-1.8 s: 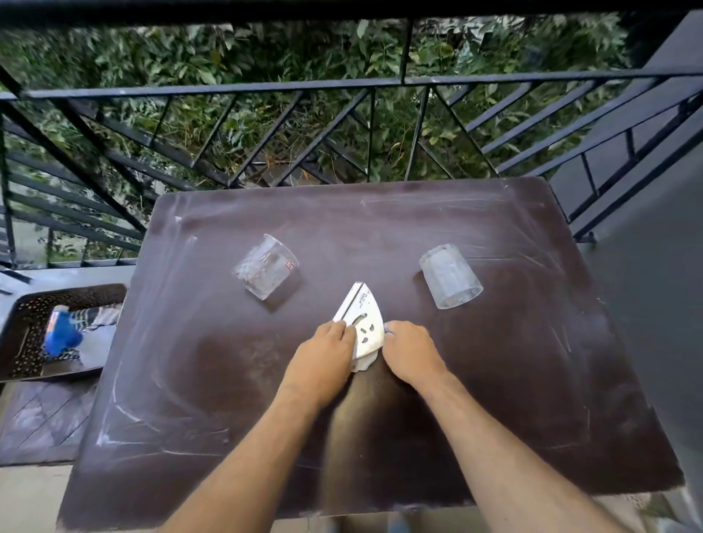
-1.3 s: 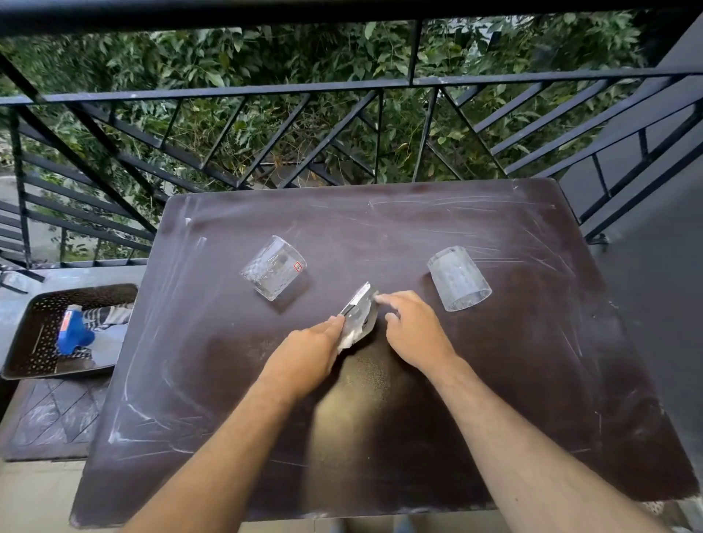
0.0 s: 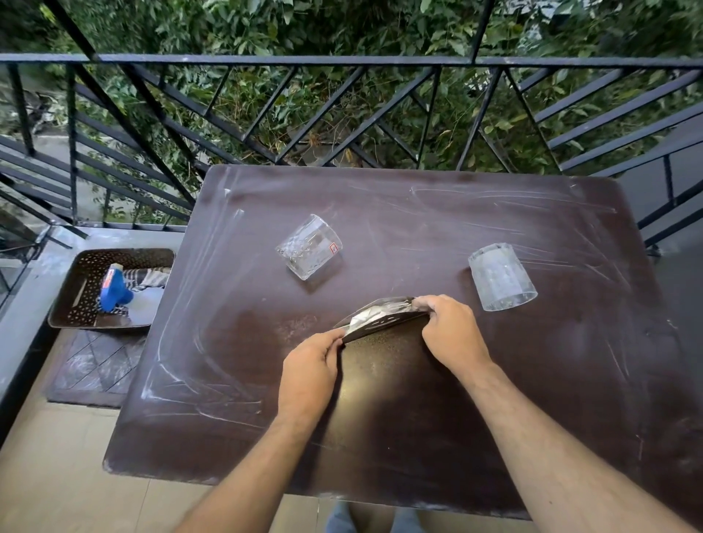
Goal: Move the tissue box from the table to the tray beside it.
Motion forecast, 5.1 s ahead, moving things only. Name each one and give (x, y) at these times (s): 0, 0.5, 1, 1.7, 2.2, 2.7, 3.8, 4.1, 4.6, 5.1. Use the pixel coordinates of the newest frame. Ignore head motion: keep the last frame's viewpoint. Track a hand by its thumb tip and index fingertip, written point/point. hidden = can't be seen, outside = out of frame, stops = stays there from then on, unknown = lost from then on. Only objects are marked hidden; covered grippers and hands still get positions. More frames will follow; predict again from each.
metal tissue holder with white tissues: (382, 318) (383, 319) (383, 318) (374, 317) (263, 309) (92, 317) (108, 347) (112, 347) stops
left hand: (335, 342)/(346, 331) (339, 335)/(343, 318) (354, 342)/(354, 303) (339, 329)/(348, 310) (225, 322)/(230, 294) (58, 332)/(68, 305) (82, 354)/(93, 342) (88, 353)/(95, 340) (61, 362)/(51, 336) (31, 328)/(8, 293)
right hand: (441, 322)/(414, 302) (441, 321)/(410, 301) (435, 321)/(408, 289) (399, 323)/(392, 303) (290, 315)/(283, 292) (120, 329)/(119, 306) (124, 354)/(132, 337) (126, 353)/(137, 336) (127, 357)/(132, 343) (126, 310)/(129, 306)

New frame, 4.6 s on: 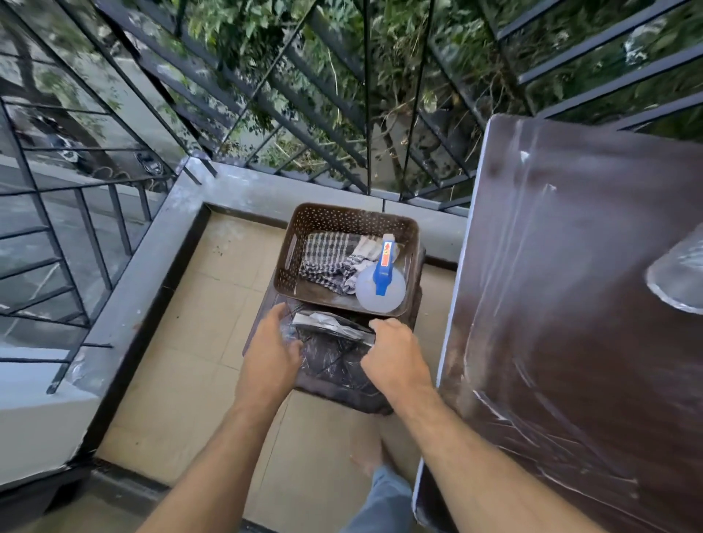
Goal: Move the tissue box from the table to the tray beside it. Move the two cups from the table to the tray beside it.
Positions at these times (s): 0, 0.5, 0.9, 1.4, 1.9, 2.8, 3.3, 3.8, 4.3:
clear glass cup with red sticker: (681, 275) (681, 275) (681, 275) (681, 275) outside outside outside outside outside
left hand: (298, 340)/(285, 305) (357, 320)/(335, 265) (563, 332)/(554, 261) outside outside outside outside outside outside
right hand: (380, 352)/(372, 331) (494, 321)/(472, 309) outside outside outside outside outside outside outside

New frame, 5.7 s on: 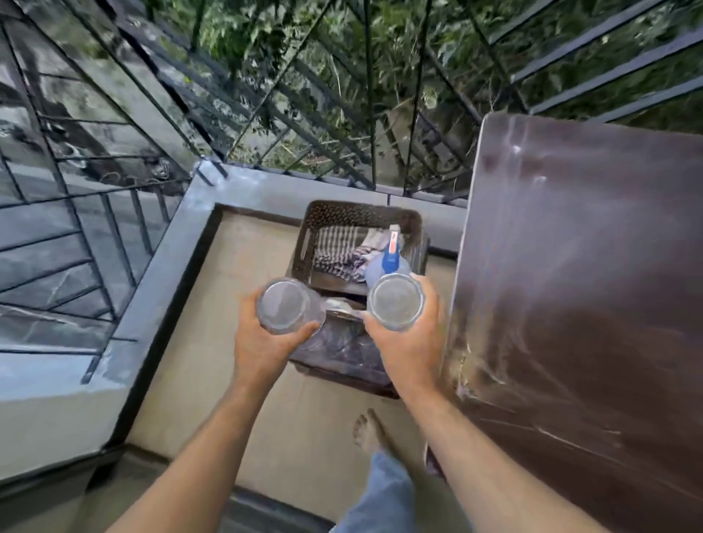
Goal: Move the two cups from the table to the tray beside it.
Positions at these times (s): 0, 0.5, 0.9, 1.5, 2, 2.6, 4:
clear glass cup with red sticker: (289, 307) (294, 331) (303, 332) (307, 332) (317, 335) stops
frosted glass cup: (395, 302) (375, 340) (363, 344) stops
left hand: (320, 328)/(281, 289) (316, 355)/(287, 313) (321, 355)/(296, 313) (328, 357)/(285, 305) (342, 310)/(307, 269) (352, 273)/(359, 232) (352, 243)/(345, 228)
right hand: (362, 317)/(408, 278) (346, 353)/(390, 322) (340, 359)/(378, 326) (332, 352)/(380, 321) (395, 293)/(407, 284) (450, 290)/(439, 250) (373, 268)/(393, 242)

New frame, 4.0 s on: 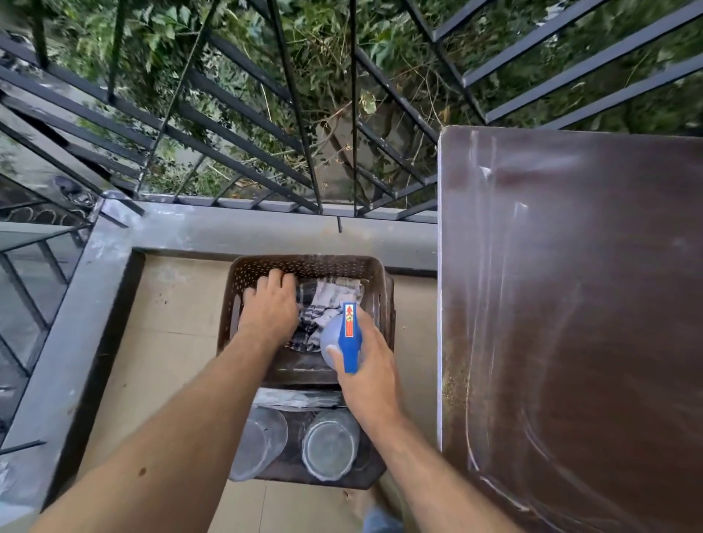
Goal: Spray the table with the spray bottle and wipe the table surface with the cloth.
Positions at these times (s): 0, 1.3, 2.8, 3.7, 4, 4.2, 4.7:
spray bottle with blue nozzle: (346, 342) outside outside outside outside outside outside
black and white checkered cloth: (311, 311) (684, 406) outside outside outside outside outside
left hand: (300, 301)/(288, 282) outside outside outside outside outside outside
right hand: (329, 346)/(350, 304) outside outside outside outside outside outside

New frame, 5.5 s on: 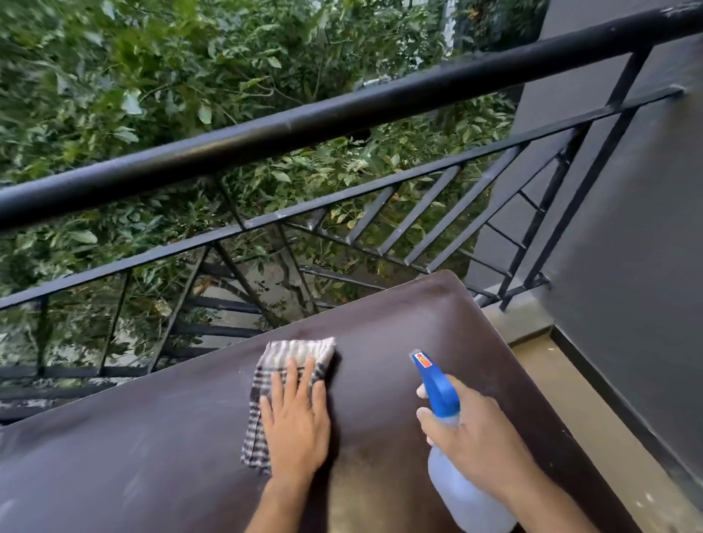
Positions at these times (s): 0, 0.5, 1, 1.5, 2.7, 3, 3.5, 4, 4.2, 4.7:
spray bottle with blue nozzle: (459, 451) (417, 473) (417, 477) (417, 473) outside outside outside outside outside outside
black and white checkered cloth: (285, 396) (249, 405) (267, 365) (280, 448) outside outside (125, 480) (60, 476) outside outside
left hand: (317, 383)/(307, 358) (290, 385)/(276, 357) (299, 372)/(296, 339) (310, 485)/(317, 436) outside (49, 514)/(67, 481) (163, 485)/(170, 442) (104, 451)/(95, 421) outside/(119, 487) outside
right hand: (422, 418)/(420, 401) (383, 437)/(376, 418) (384, 437)/(381, 418) (385, 435)/(382, 420) (139, 521)/(165, 517) (127, 530)/(132, 525) (150, 513)/(153, 526) (125, 532)/(134, 516) outside/(137, 520) outside

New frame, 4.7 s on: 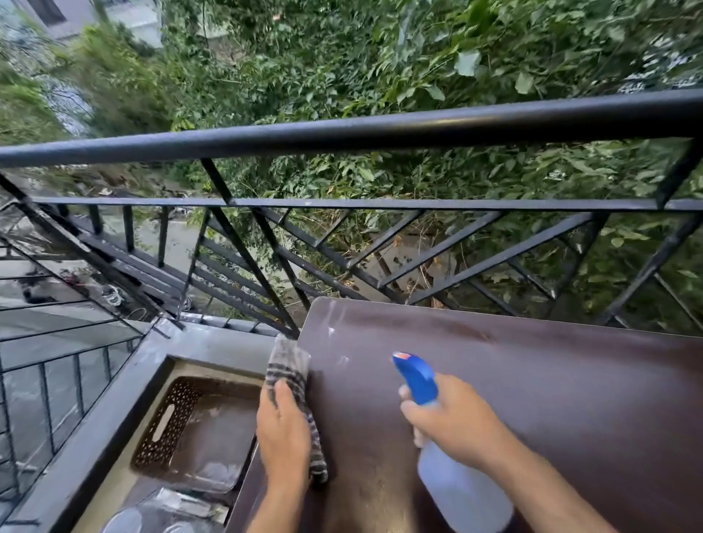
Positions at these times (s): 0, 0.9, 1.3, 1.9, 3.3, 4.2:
spray bottle with blue nozzle: (450, 453) (417, 445) (421, 449) (421, 472) outside outside
black and white checkered cloth: (294, 404) (333, 418) (329, 326) (310, 408) (283, 505) outside
left hand: (279, 386)/(274, 381) (370, 443)/(375, 404) (360, 314)/(355, 293) (351, 401)/(328, 364) (283, 501)/(289, 488) outside
right hand: (411, 411)/(410, 416) (395, 422)/(391, 414) (399, 424)/(396, 415) (396, 425)/(392, 419) (389, 515)/outside outside

